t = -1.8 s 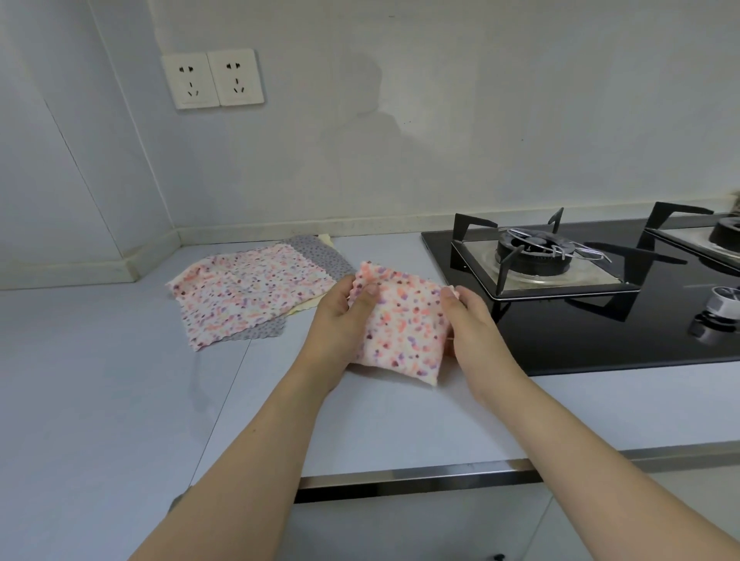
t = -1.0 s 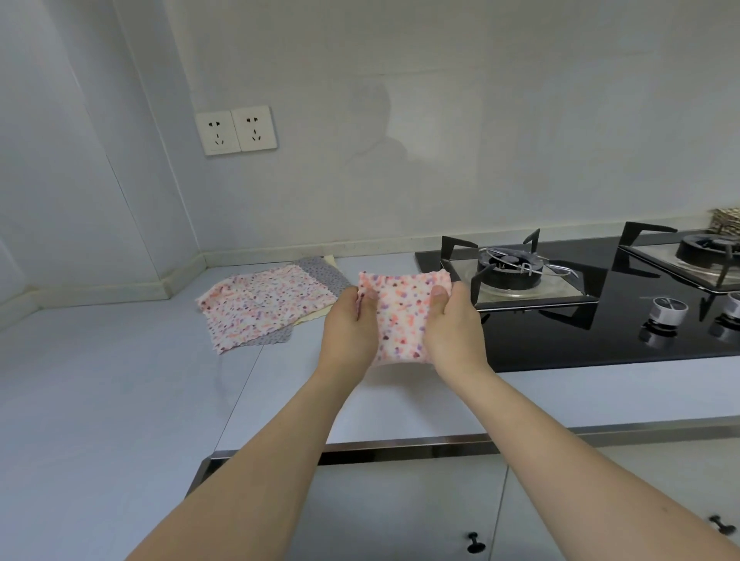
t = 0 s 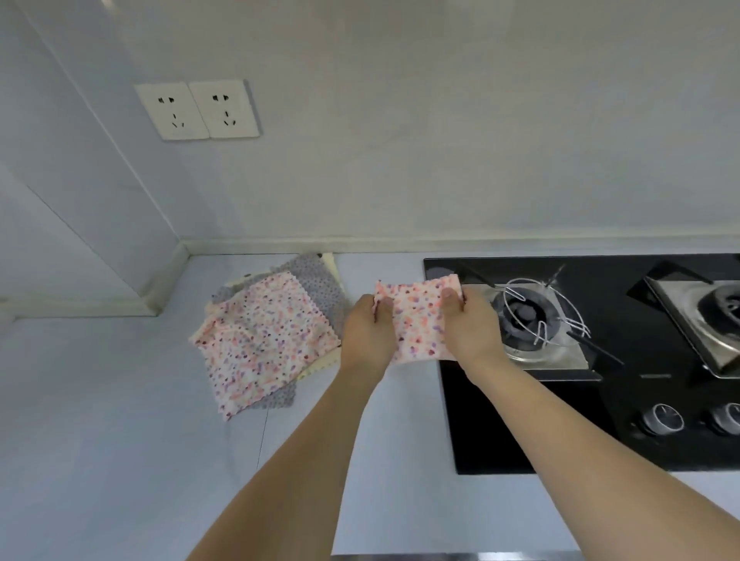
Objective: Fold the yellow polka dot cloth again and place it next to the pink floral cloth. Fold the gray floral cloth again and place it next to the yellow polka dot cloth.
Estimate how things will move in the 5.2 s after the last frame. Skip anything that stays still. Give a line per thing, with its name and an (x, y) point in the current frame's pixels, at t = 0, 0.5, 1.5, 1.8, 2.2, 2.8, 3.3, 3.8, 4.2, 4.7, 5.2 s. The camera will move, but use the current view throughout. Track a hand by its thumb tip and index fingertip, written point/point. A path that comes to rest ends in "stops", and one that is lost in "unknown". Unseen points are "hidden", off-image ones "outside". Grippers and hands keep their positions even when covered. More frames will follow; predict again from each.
pink floral cloth: (417, 319) (610, 294) outside outside outside outside outside outside outside hidden hidden
left hand: (383, 297)/(383, 320) (601, 255)/(599, 269) outside outside outside outside outside outside outside/(730, 227) (568, 276)/(551, 261) (399, 323)/(392, 307)
right hand: (452, 286)/(448, 293) (692, 259)/(680, 281) outside outside outside outside outside outside outside (644, 264)/(622, 246) (479, 290)/(460, 273)

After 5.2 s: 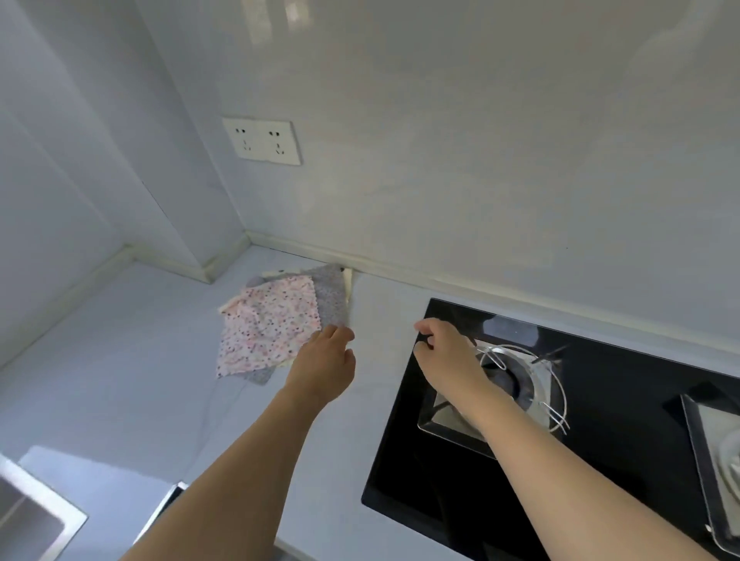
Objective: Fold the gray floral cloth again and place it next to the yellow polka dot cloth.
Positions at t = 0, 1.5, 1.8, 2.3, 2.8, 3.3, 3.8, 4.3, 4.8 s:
pink floral cloth: (269, 323) (254, 324) (254, 325) (275, 336) (220, 429) (264, 469) (306, 403) (287, 442) (289, 434)
left hand: (345, 347)/(350, 332) (275, 345)/(277, 351) (280, 354)/(284, 349) (236, 338)/(245, 334) (150, 411)/(168, 408) (174, 417)/(180, 420) (246, 353)/(250, 360) (221, 466)/(236, 457) (227, 439)/(229, 446)
right hand: (420, 341)/(413, 321) (307, 349)/(309, 344) (307, 344)/(310, 341) (275, 349)/(294, 364) (217, 454)/(239, 441) (292, 438)/(295, 438) (350, 378)/(343, 367) (325, 477)/(317, 464) (305, 482)/(321, 458)

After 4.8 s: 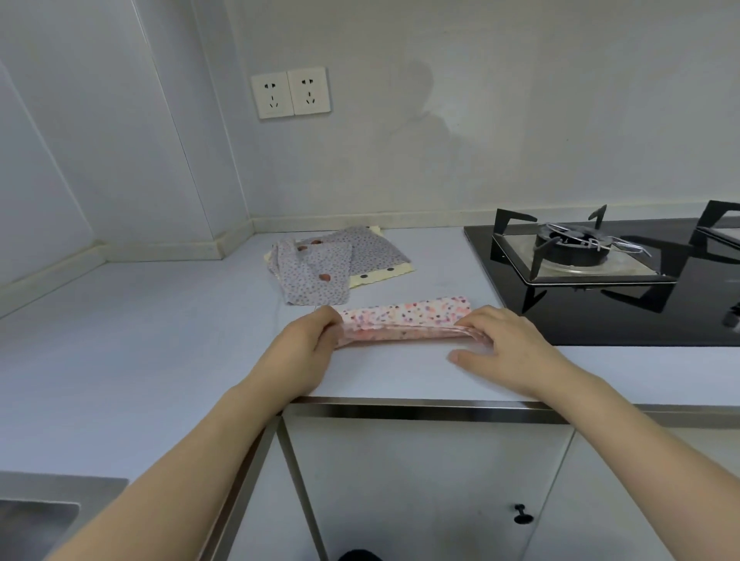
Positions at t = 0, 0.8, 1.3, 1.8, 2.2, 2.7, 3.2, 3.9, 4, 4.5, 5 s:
pink floral cloth: (401, 320) (434, 306) (393, 325) (386, 328) (406, 320) (420, 337) (421, 317) (427, 318) (436, 317) (439, 315) (428, 325)
left hand: (336, 325)/(340, 336) (347, 271)/(347, 297) (346, 321)/(343, 299) (379, 351)/(359, 307) (327, 336)/(350, 331) (355, 390)/(364, 370) (381, 290)/(383, 302) (396, 283)/(395, 287) (415, 286)/(411, 287) (427, 333)/(426, 324) (384, 323)/(406, 326)
right hand: (450, 351)/(452, 328) (509, 234)/(500, 245) (418, 269)/(422, 251) (406, 303)/(410, 281) (358, 415)/(364, 377) (415, 364)/(416, 365) (456, 280)/(450, 277) (474, 295)/(457, 294) (473, 297)/(457, 296) (467, 309)/(458, 305) (438, 350)/(438, 324)

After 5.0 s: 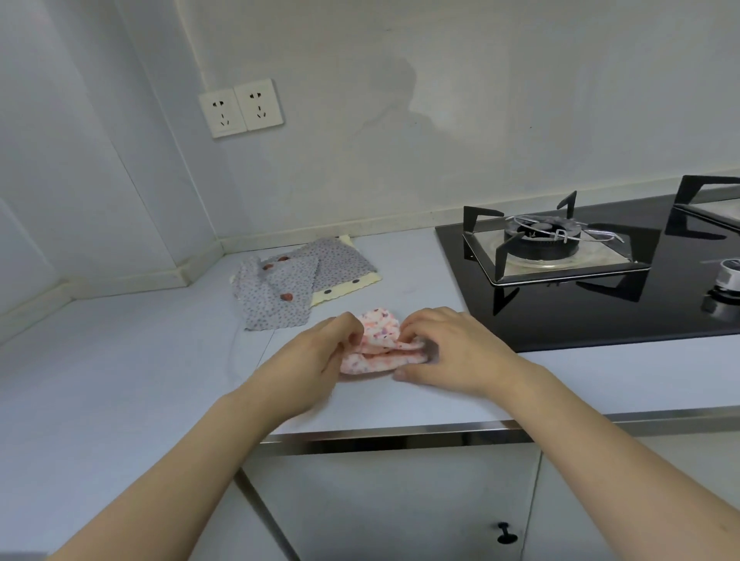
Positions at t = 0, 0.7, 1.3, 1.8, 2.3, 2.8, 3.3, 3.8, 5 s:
pink floral cloth: (380, 344) (384, 305) (394, 304) (389, 316) (370, 324) (380, 262) (399, 364) (408, 310) (564, 221)
left hand: (333, 347)/(354, 348) (317, 270)/(310, 301) (334, 275)/(352, 288) (323, 291)/(369, 301) (290, 283)/(309, 317) (310, 265)/(318, 268) (352, 329)/(329, 334) (371, 294)/(378, 303) (544, 103)/(555, 118)
right hand: (392, 371)/(395, 339) (396, 253)/(384, 257) (392, 240)/(388, 251) (377, 239)/(369, 254) (376, 259)/(374, 271) (404, 235)/(393, 237) (401, 351)/(434, 349) (411, 293)/(405, 242) (625, 108)/(614, 134)

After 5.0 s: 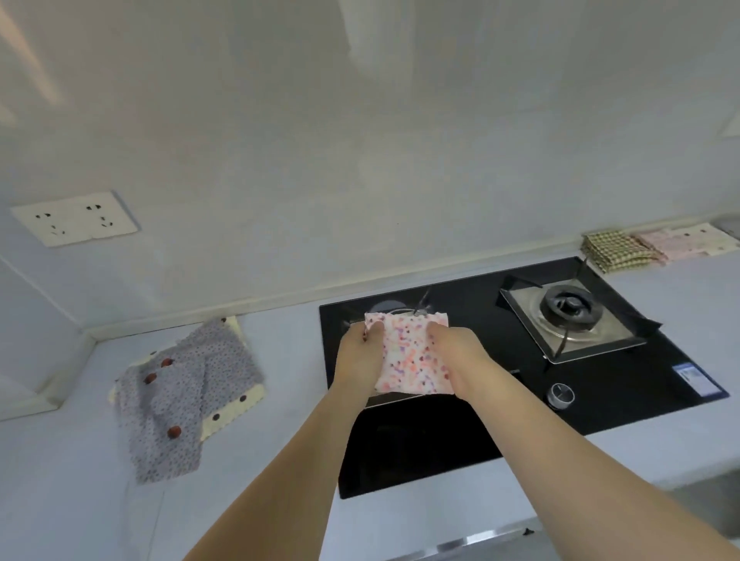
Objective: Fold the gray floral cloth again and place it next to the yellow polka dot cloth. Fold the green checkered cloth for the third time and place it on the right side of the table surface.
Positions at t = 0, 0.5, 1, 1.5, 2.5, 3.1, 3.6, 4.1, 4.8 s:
pink floral cloth: (408, 353) (532, 320) (626, 282) (657, 249) (650, 250) (650, 250) (650, 250) hidden hidden
left hand: (376, 320)/(383, 337) (530, 279)/(540, 288) (650, 246)/(630, 248) (674, 219)/(681, 219) (663, 227)/(649, 222) (560, 244)/(545, 233) (470, 272)/(454, 257) (311, 320)/(302, 304) (156, 443)/(172, 427)
right hand: (433, 328)/(429, 334) (592, 286)/(590, 300) (701, 250)/(691, 247) (720, 219)/(704, 221) (706, 223)/(695, 213) (596, 242)/(586, 222) (507, 267)/(497, 245) (358, 312)/(351, 289) (225, 410)/(219, 392)

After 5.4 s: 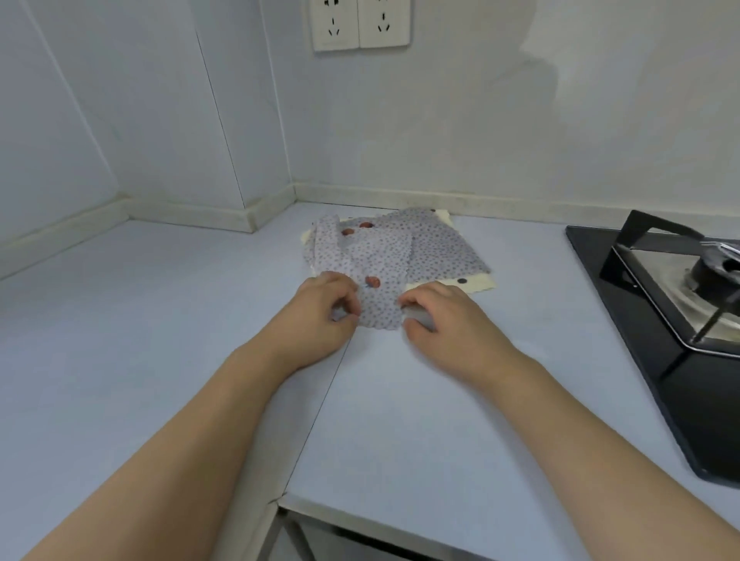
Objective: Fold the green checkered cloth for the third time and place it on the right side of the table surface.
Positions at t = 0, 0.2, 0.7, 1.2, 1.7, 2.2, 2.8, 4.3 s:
gray floral cloth: (362, 268) (365, 264) (372, 249) (404, 245) (469, 289) (449, 367) (444, 352) (445, 335)
left hand: (351, 320)/(359, 314) (355, 305)/(360, 311) (378, 284)/(380, 281) (341, 263)/(353, 260) (269, 168)/(286, 202) (323, 216)/(349, 244) (356, 328)/(378, 332) (388, 357)/(388, 361)
right hand: (409, 318)/(399, 300) (401, 321)/(396, 290) (417, 274)/(415, 277) (456, 239)/(446, 246) outside outside/(710, 221) (570, 360)/(547, 363) (547, 349)/(541, 354)

